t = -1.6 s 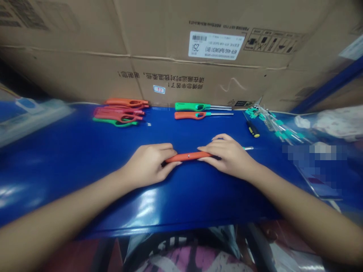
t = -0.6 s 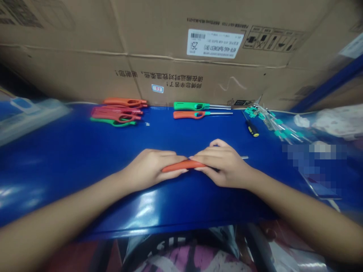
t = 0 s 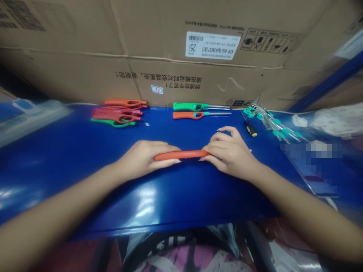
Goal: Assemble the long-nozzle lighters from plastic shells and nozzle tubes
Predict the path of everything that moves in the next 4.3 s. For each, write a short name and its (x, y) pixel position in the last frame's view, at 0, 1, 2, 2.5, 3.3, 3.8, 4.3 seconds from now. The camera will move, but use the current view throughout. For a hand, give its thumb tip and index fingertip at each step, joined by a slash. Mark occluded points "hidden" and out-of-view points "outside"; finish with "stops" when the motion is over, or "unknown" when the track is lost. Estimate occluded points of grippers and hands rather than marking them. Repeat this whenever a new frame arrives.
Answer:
orange long-nozzle lighter: (188, 154) (190, 158) (184, 147) (180, 138) (186, 156) (185, 156) (193, 147)
left hand: (177, 164)/(181, 153) (182, 164)/(185, 157) (171, 155)/(164, 147) (166, 146)/(158, 138) (178, 167)/(174, 165) (177, 166)/(173, 162) (175, 152)/(176, 145)
right hand: (201, 156)/(203, 155) (199, 161)/(197, 157) (203, 155)/(203, 141) (218, 139)/(219, 136) (207, 152)/(205, 149) (205, 153)/(204, 152) (212, 146)/(212, 144)

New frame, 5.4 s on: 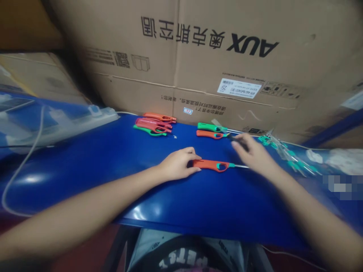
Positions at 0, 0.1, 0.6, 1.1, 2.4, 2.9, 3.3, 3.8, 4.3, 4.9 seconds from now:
orange long-nozzle lighter: (216, 165) (212, 166) (209, 167) (210, 167) (222, 170) (225, 169) (224, 168) (216, 168) (218, 168) (223, 169)
black and yellow screwdriver: (238, 141) (214, 149) (196, 145) (199, 147) (246, 144) (247, 146) (246, 151) (244, 161) (250, 157) (254, 152)
left hand: (200, 170)/(203, 160) (201, 172)/(203, 162) (201, 175)/(203, 164) (201, 174)/(204, 163) (206, 171)/(204, 161) (209, 165)/(207, 164) (210, 172)/(208, 171) (210, 186)/(206, 188) (214, 190)/(213, 168) (196, 165)/(189, 142)
right hand: (234, 144)/(235, 141) (213, 150)/(214, 149) (194, 146)/(195, 147) (196, 148)/(197, 148) (248, 137)/(243, 140) (250, 137)/(243, 143) (246, 142)/(241, 148) (226, 168)/(227, 159) (227, 165)/(246, 144) (238, 152)/(255, 136)

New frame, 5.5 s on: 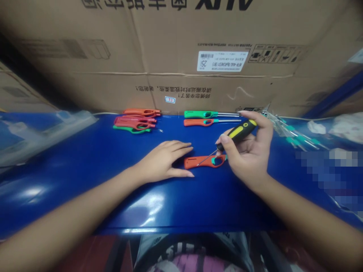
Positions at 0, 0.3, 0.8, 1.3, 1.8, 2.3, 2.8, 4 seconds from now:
orange long-nozzle lighter: (208, 161) (211, 165) (208, 169) (209, 169) (209, 169) (209, 170) (210, 169) (225, 162)
black and yellow screwdriver: (234, 137) (230, 138) (222, 146) (219, 148) (219, 149) (218, 149) (208, 146) (231, 143)
left hand: (192, 177)/(193, 149) (197, 179)/(204, 165) (199, 185)/(205, 168) (199, 185)/(205, 169) (199, 185)/(205, 169) (200, 185)/(206, 169) (204, 181)/(208, 170) (212, 174)/(220, 164)
right hand: (222, 139)/(239, 113) (218, 142)/(235, 115) (208, 153)/(225, 125) (206, 156)/(220, 128) (206, 158)/(220, 131) (205, 159)/(219, 131) (202, 155)/(199, 129) (222, 143)/(220, 128)

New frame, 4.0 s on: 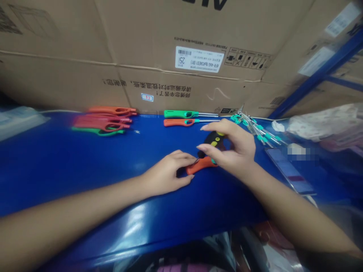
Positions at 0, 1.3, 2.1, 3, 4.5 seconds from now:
black and yellow screwdriver: (210, 144) (204, 140) (200, 142) (198, 145) (198, 147)
right hand: (201, 145)/(198, 129) (211, 134)/(199, 121) (209, 141)/(193, 124) (205, 145)/(194, 130) (207, 149)/(192, 133)

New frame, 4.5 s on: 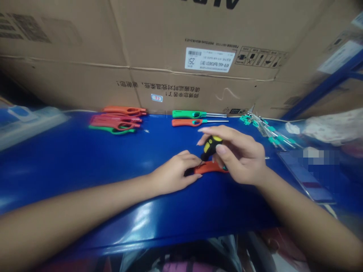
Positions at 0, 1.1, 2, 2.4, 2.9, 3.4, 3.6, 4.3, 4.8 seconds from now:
orange long-nozzle lighter: (213, 167) (191, 135) (191, 121) stops
black and yellow screwdriver: (209, 148) (250, 127) hidden hidden (248, 139) stops
red lighter shell half: hidden hidden hidden hidden hidden hidden hidden (121, 121) (177, 159)
red lighter shell half: hidden hidden hidden hidden hidden hidden hidden (121, 124) (178, 167)
left hand: (201, 175)/(208, 169) (180, 138)/(181, 136) (181, 123)/(181, 115) (159, 127)/(159, 124) (131, 129)/(127, 129) (132, 128)/(128, 131) (128, 121)/(123, 126) (126, 120)/(125, 124) (185, 173)/(186, 170)
right hand: (216, 150)/(202, 134) (247, 132)/(243, 128) (240, 139)/(237, 129) (226, 141)/(221, 130) (218, 145)/(211, 138) (217, 146)/(210, 139) (217, 147)/(209, 139) (216, 146)/(209, 140) (194, 177)/(189, 170)

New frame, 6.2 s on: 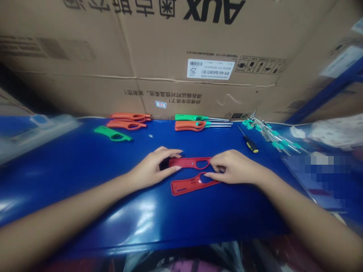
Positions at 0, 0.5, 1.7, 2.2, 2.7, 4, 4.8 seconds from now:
red lighter shell half: (194, 184) (191, 181) (191, 177) (191, 178) (191, 178) (190, 177) (197, 178)
metal nozzle tube with green fittings: hidden hidden (268, 131) (266, 130) (270, 123) (259, 127) (245, 125)
left hand: (179, 168)/(184, 153) (178, 180)/(187, 170) (180, 183)/(185, 174) (181, 184)/(182, 176) (181, 183)/(182, 176) (180, 183)/(182, 175) (196, 176)/(201, 170)
right hand: (207, 176)/(221, 174) (204, 173)/(202, 169) (267, 135)/(274, 131) (266, 133)/(270, 132) (275, 124)/(275, 124) (262, 131)/(260, 129) (243, 130)/(242, 133)

